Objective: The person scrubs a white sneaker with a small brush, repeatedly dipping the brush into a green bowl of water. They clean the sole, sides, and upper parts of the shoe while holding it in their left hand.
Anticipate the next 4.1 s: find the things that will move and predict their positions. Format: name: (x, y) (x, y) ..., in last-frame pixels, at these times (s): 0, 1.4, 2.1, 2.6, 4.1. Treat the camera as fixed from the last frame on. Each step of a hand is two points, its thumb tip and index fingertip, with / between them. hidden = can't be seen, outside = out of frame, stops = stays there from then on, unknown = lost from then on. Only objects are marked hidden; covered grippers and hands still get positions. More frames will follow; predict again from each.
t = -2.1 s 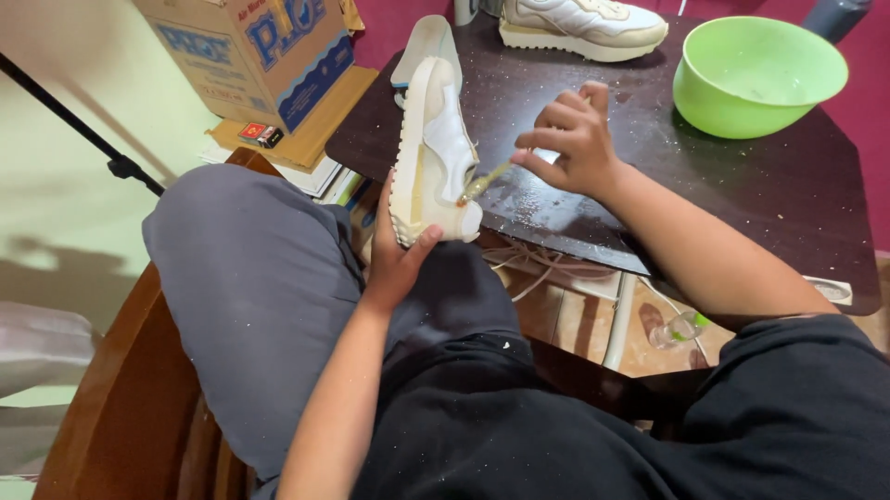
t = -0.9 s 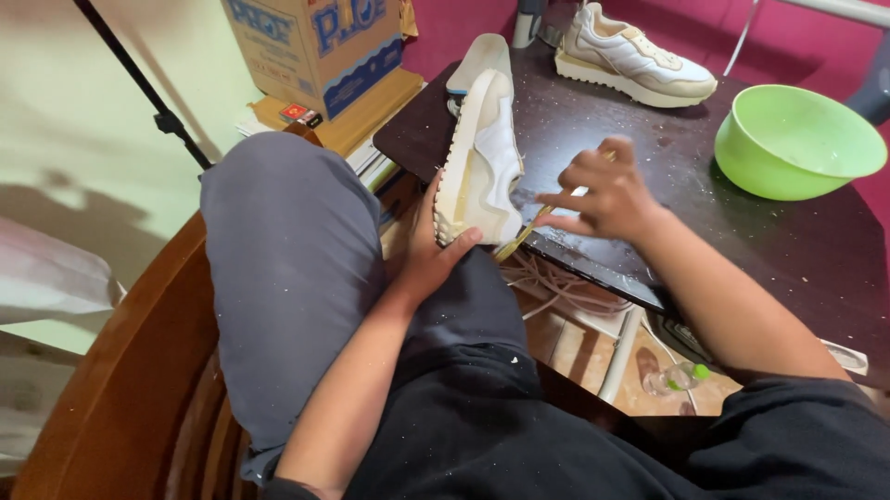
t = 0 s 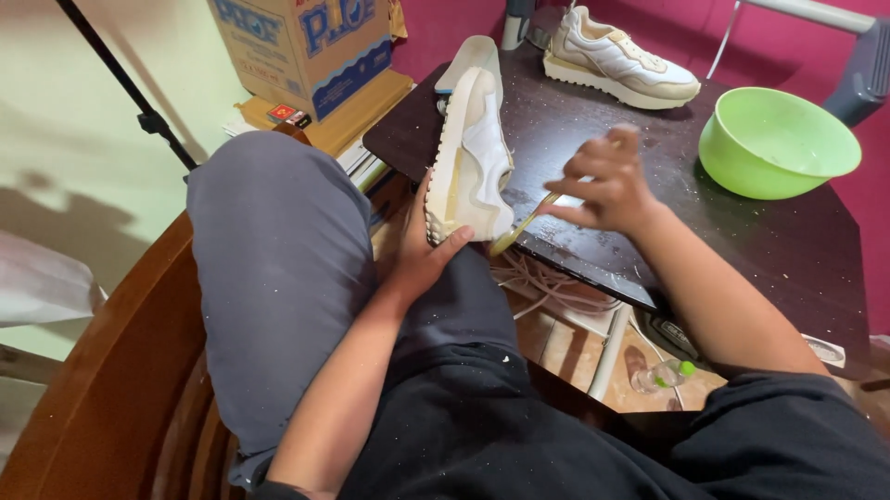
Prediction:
white and beige sneaker: (470, 157) (475, 157) (475, 156) (483, 165) (485, 176)
yellow toothbrush: (527, 222) (529, 236) (535, 176) (534, 176) (530, 167)
right hand: (534, 210)/(548, 193) (531, 215)/(548, 200) (544, 178)/(555, 171) (548, 168)/(558, 168) (554, 173)/(546, 166)

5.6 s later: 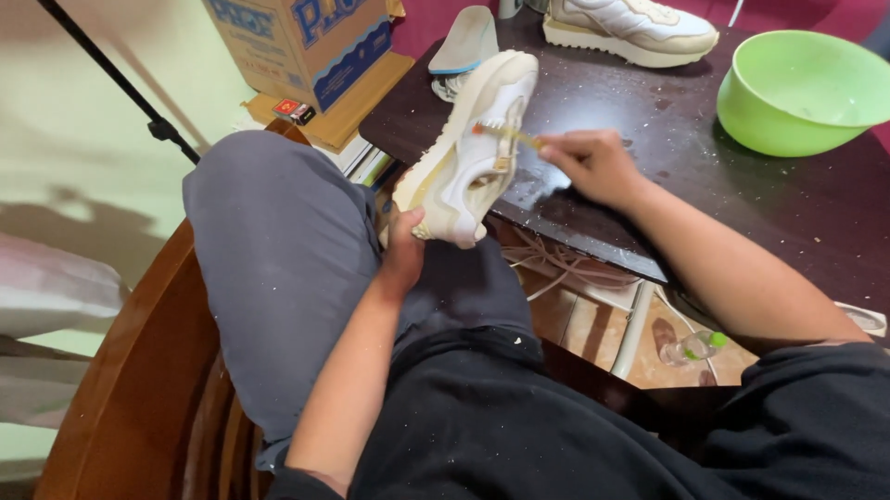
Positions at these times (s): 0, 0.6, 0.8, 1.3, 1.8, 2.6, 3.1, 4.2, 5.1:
yellow toothbrush: (519, 136) (541, 106) (517, 150) (521, 133) (529, 107) (507, 142) (513, 135) (519, 109) (524, 105)
left hand: (425, 198)/(412, 162) (431, 180)/(423, 184) (425, 188)/(415, 186) (406, 188)/(422, 180) (404, 188)/(423, 179) (400, 186)/(417, 181) (397, 185)/(418, 178) (388, 183)/(414, 179) (387, 185)/(417, 183)
right hand: (542, 149)/(534, 140) (557, 135)/(551, 123) (542, 152)/(534, 145) (545, 148)/(535, 137) (546, 137)/(537, 128) (533, 159)/(523, 150) (533, 149)/(524, 141) (538, 141)/(529, 134) (540, 136)/(533, 129)

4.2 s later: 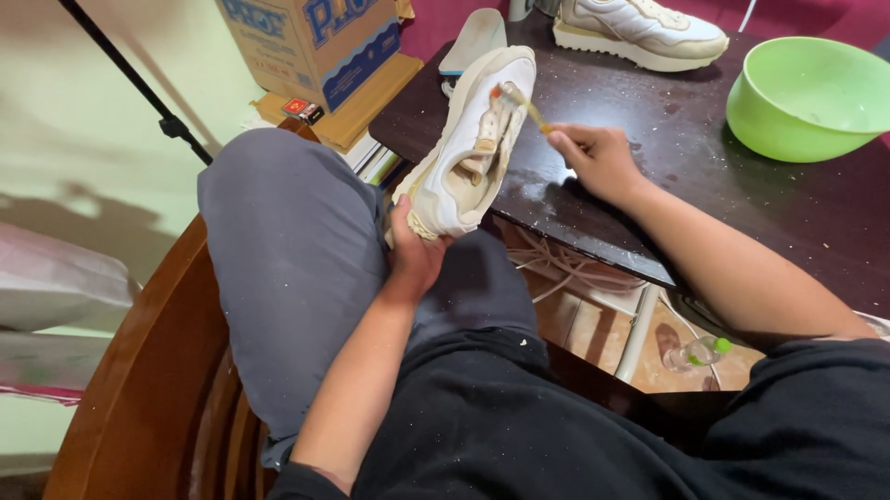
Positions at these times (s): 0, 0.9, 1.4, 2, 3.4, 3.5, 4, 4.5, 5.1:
yellow toothbrush: (531, 111) (537, 108) (518, 136) (532, 120) (626, 54) (751, 2) (828, 77) (851, 74) (850, 80)
left hand: (400, 183)/(424, 179) (399, 185)/(427, 183) (399, 181)/(427, 183) (386, 184)/(438, 186) (393, 191)/(443, 183) (392, 189)/(443, 183) (390, 187)/(441, 182) (388, 184)/(442, 181) (385, 184)/(405, 180)
right hand: (549, 144)/(541, 136) (551, 138)/(544, 132) (541, 156)/(534, 143) (553, 141)/(548, 129) (647, 83)/(645, 54) (766, 36)/(771, 19) (842, 91)/(860, 82) (872, 90)/(880, 81) (867, 97)/(876, 86)

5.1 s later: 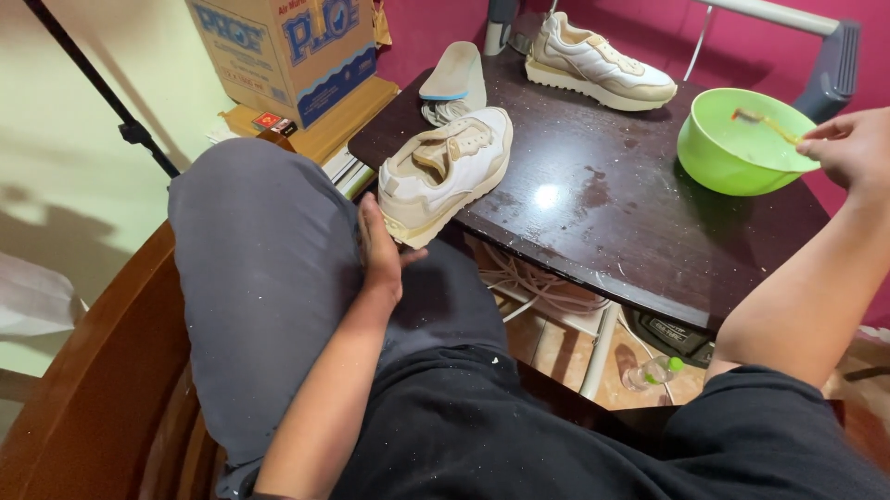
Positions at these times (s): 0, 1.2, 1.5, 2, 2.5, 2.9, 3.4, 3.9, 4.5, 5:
white and beige sneaker: (445, 175) (458, 174) (457, 175) (459, 174) (458, 174) (458, 173) (459, 173) (459, 173) (465, 172) (469, 172)
yellow toothbrush: (779, 129) (498, 164) (495, 165) (524, 141) (497, 165) (501, 166) (506, 155) (513, 143) (525, 131) (522, 137)
left hand: (368, 201)/(386, 199) (464, 236)/(402, 188) (464, 236)/(402, 188) (465, 233)/(404, 187) (464, 236)/(405, 189) (463, 233)/(404, 187) (463, 233)/(405, 188) (464, 234)/(407, 187) (467, 239)/(414, 187) (467, 240)/(416, 187)
right hand: (792, 145)/(799, 136) (530, 181)/(514, 165) (529, 183)/(511, 166) (543, 167)/(531, 152) (526, 181)/(510, 163) (531, 181)/(515, 163) (534, 173)/(518, 158) (540, 162)/(524, 146) (553, 158)/(535, 142) (557, 163)/(535, 145)

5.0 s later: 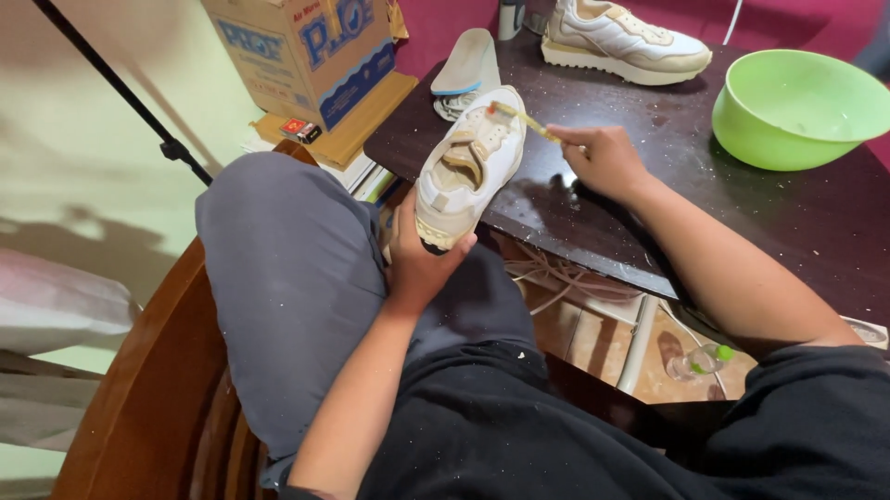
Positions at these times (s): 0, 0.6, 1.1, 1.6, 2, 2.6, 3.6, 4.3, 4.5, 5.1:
yellow toothbrush: (530, 122) (522, 130) (520, 126) (520, 127) (531, 128) (524, 134) (524, 147) stops
left hand: (472, 235)/(418, 184) (477, 238)/(421, 186) (479, 239)/(424, 188) (480, 241)/(427, 188) (471, 237)/(412, 187) (469, 230)/(411, 188) (469, 232)/(410, 190) (433, 333)/(441, 338) (285, 282)/(288, 279) (450, 364)/(451, 364)
right hand: (569, 146)/(543, 130) (561, 153)/(538, 134) (561, 151)/(535, 133) (565, 150)/(539, 128) (570, 156)/(545, 139) (558, 159)/(537, 146) (571, 164)/(543, 153) (568, 153)/(548, 146) stops

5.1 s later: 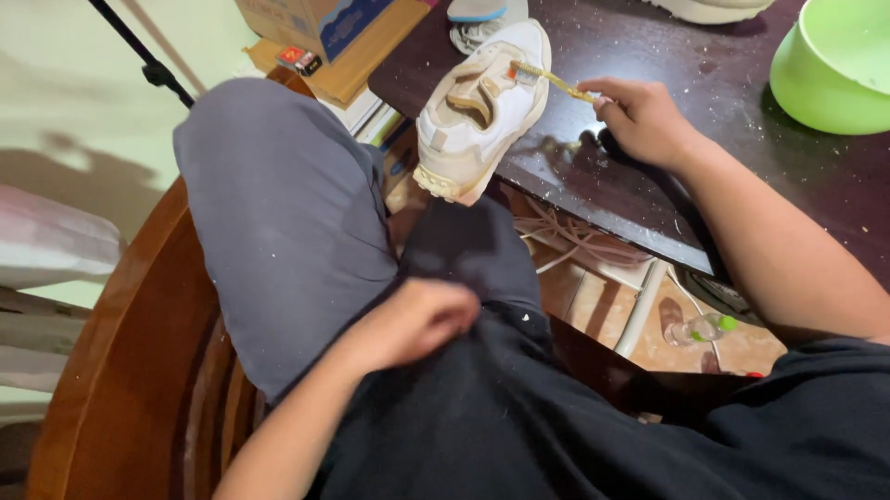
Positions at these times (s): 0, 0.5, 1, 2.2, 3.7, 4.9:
yellow toothbrush: (556, 82) (554, 81) (553, 84) (534, 90) (546, 82) (555, 78)
left hand: (454, 324)/(456, 325) (482, 253)/(477, 225) (534, 306)/(539, 298) (490, 207)/(404, 134) (478, 197)/(408, 130) (485, 199)/(412, 133)
right hand: (601, 101)/(579, 90) (601, 103)/(576, 87) (599, 103)/(573, 88) (563, 93)/(555, 92) (575, 91)/(567, 85) (581, 92)/(577, 87)

